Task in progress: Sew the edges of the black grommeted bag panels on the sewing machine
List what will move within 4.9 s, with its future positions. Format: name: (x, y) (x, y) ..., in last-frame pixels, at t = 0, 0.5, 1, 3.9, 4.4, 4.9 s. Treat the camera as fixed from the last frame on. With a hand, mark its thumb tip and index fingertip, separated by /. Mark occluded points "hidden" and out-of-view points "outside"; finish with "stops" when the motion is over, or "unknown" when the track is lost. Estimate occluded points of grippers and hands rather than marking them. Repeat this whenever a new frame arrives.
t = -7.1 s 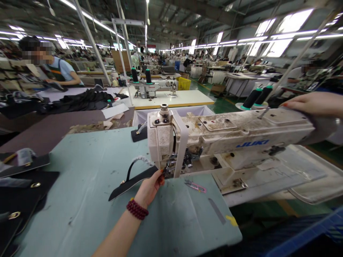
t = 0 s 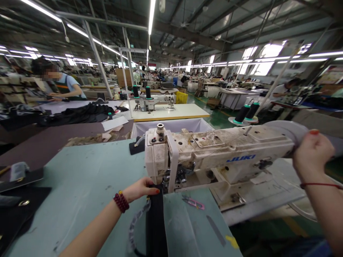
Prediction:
black grommeted bag panel with wrapped handle: (155, 225) (156, 227) (155, 221) (155, 218) (124, 240) (137, 242)
sewing machine handwheel: (297, 139) (298, 139) (298, 139) hidden (293, 147) (293, 147)
left hand: (160, 192)/(160, 192) (162, 192)/(160, 196) (162, 192)/(162, 194) (148, 192)/(147, 183) (120, 215)/(109, 202) (135, 227)/(119, 204)
right hand: (314, 131)/(299, 137) (164, 199)/(159, 210) (160, 199)/(164, 212) unknown

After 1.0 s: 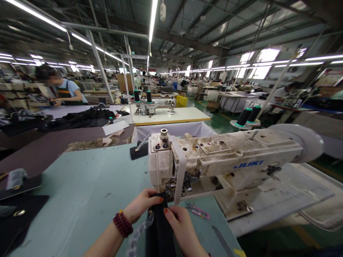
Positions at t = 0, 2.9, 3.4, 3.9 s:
black grommeted bag panel with wrapped handle: (158, 232) (158, 228) (124, 254) (138, 256)
sewing machine handwheel: (308, 143) hidden (309, 154) (309, 154)
left hand: (165, 200)/(165, 202) (150, 200)/(149, 190) (121, 226)/(109, 210) (136, 239)/(120, 213)

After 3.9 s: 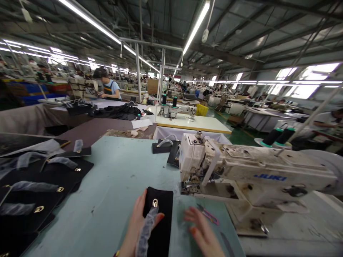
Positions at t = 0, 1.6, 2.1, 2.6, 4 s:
black grommeted bag panel with wrapped handle: (155, 226) (165, 180) stops
black grommeted bag panel with wrapped handle: hidden hidden (137, 255) (158, 213) (169, 179)

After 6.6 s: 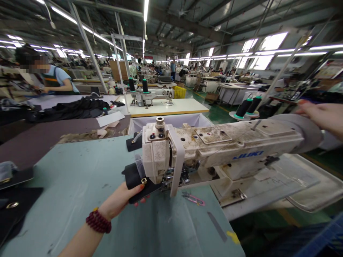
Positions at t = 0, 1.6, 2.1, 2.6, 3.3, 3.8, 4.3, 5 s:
black grommeted bag panel with wrapped handle: (140, 180) (136, 189) (136, 188) (136, 188) (136, 189) (136, 192) (140, 190) (134, 207)
pink thread snips: (194, 199) (194, 199) (194, 199) (183, 201) (166, 205) (190, 207) stops
left hand: (145, 185)/(148, 187) (145, 195)/(148, 193) (144, 194)/(146, 192) (141, 193)/(144, 190) (142, 192)/(146, 188) (112, 208)/(118, 210) (139, 200)/(145, 176) (148, 208)/(155, 185)

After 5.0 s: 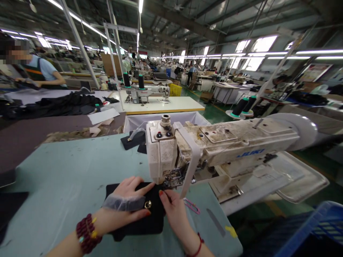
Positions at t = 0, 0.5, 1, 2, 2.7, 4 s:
black grommeted bag panel with wrapped handle: (134, 208) (135, 214) (136, 215) (132, 217) (133, 205) (133, 205)
left hand: (149, 209)/(156, 185) (152, 209)/(154, 186) (152, 207)/(153, 188) (153, 208)/(154, 187) (152, 197)/(154, 183) unknown
right hand: (160, 190)/(161, 204) (163, 189)/(164, 202) (163, 187)/(164, 202) (167, 203)/(162, 216) (164, 191)/(163, 205) (166, 204)/(165, 221)

